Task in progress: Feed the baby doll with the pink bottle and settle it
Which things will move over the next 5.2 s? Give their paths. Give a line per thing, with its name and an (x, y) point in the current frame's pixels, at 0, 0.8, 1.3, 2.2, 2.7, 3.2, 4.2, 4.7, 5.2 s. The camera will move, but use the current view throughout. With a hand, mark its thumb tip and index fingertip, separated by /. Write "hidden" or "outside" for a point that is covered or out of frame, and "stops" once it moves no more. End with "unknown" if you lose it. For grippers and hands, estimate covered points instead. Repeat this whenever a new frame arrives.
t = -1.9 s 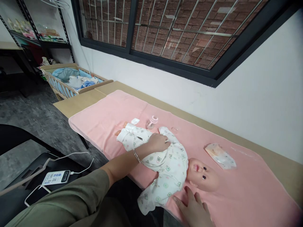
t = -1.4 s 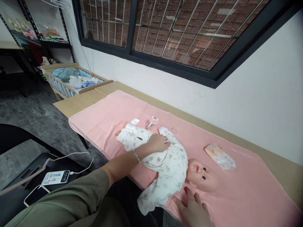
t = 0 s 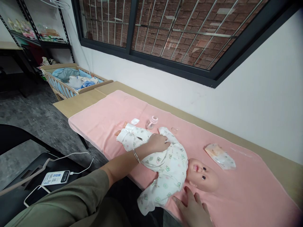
baby doll in white patterned pajamas: (168, 161) (168, 161) (168, 161) (168, 161) (168, 161) (168, 161) (168, 161) (173, 156) (175, 158)
left hand: (169, 143)/(165, 145) (170, 143)/(165, 145) (169, 143)/(165, 145) (169, 143)/(165, 146) (169, 143)/(165, 145) (169, 143)/(165, 145) (169, 141)/(166, 142) (169, 139)/(167, 139) (169, 139)/(167, 139)
right hand: (177, 194)/(186, 188) (177, 194)/(186, 188) (177, 195)/(186, 188) (176, 194)/(184, 188) (176, 194)/(185, 188) (176, 194)/(185, 188) (181, 190)/(188, 188) (194, 177)/(208, 158) (187, 164)/(189, 155)

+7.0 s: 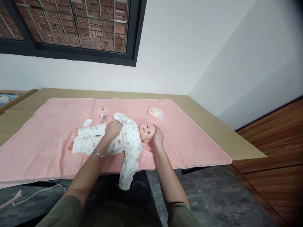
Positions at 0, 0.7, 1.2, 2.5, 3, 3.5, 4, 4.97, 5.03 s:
right hand: (156, 127)/(152, 124) (142, 129)/(145, 124) (135, 134)/(132, 129) (156, 127)/(151, 126) (149, 121)/(146, 124) (151, 122)/(143, 125) (150, 123)/(142, 127) (147, 124)/(140, 127) (146, 124)/(140, 127)

